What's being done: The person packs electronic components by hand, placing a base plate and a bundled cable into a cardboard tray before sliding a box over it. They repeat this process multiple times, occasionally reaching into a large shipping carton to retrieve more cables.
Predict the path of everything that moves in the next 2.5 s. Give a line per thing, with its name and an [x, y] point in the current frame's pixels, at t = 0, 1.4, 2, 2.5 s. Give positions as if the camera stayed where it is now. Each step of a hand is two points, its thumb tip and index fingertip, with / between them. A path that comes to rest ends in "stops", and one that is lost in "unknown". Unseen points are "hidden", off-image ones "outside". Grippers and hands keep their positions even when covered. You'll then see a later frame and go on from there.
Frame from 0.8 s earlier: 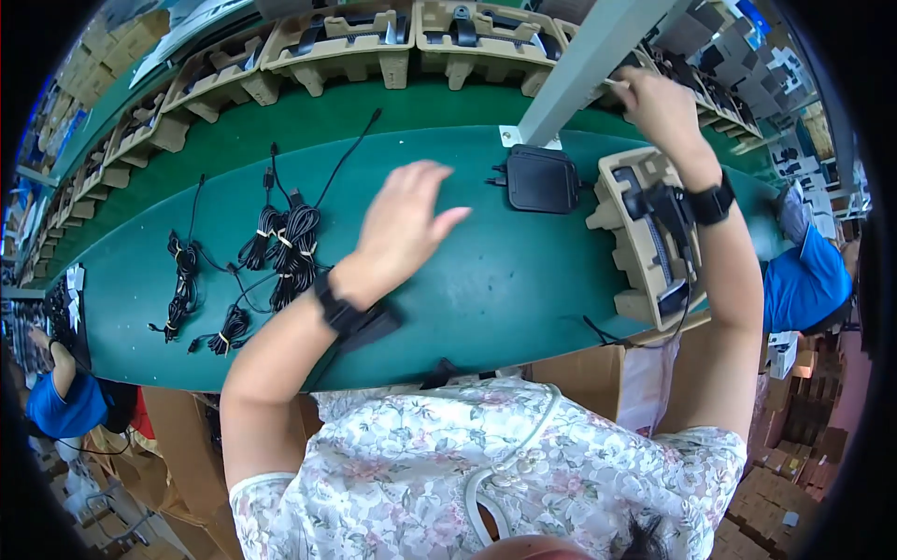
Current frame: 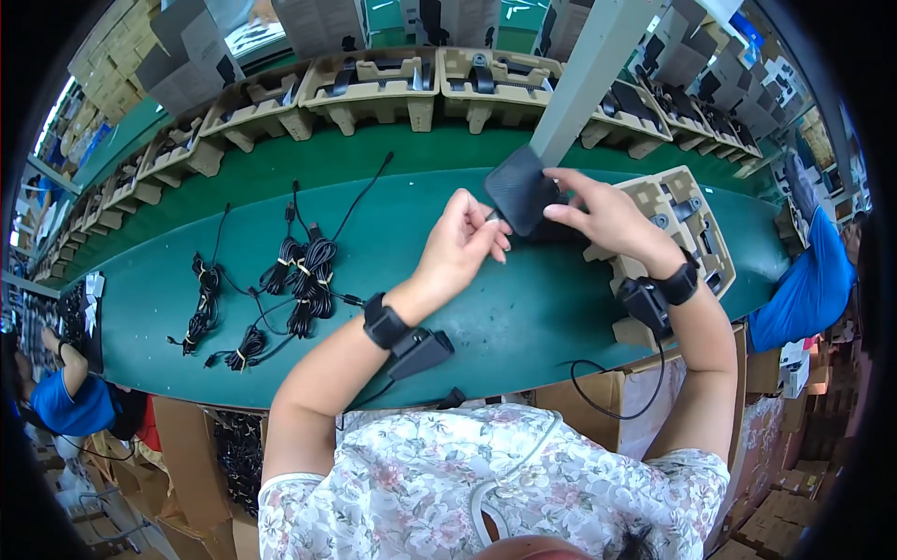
black square base plate: [520, 190] [558, 64] [542, 74] [463, 81]
bundled black cable: [315, 269] [298, 282] [273, 253] [345, 237]
left hand: [499, 226]/[485, 228] [302, 293]/[283, 275] [274, 262]/[259, 251] [349, 256]/[336, 226]
right hand: [553, 206]/[555, 177] [568, 36]/[563, 32] [558, 62]/[552, 51] [514, 159]/[501, 107]

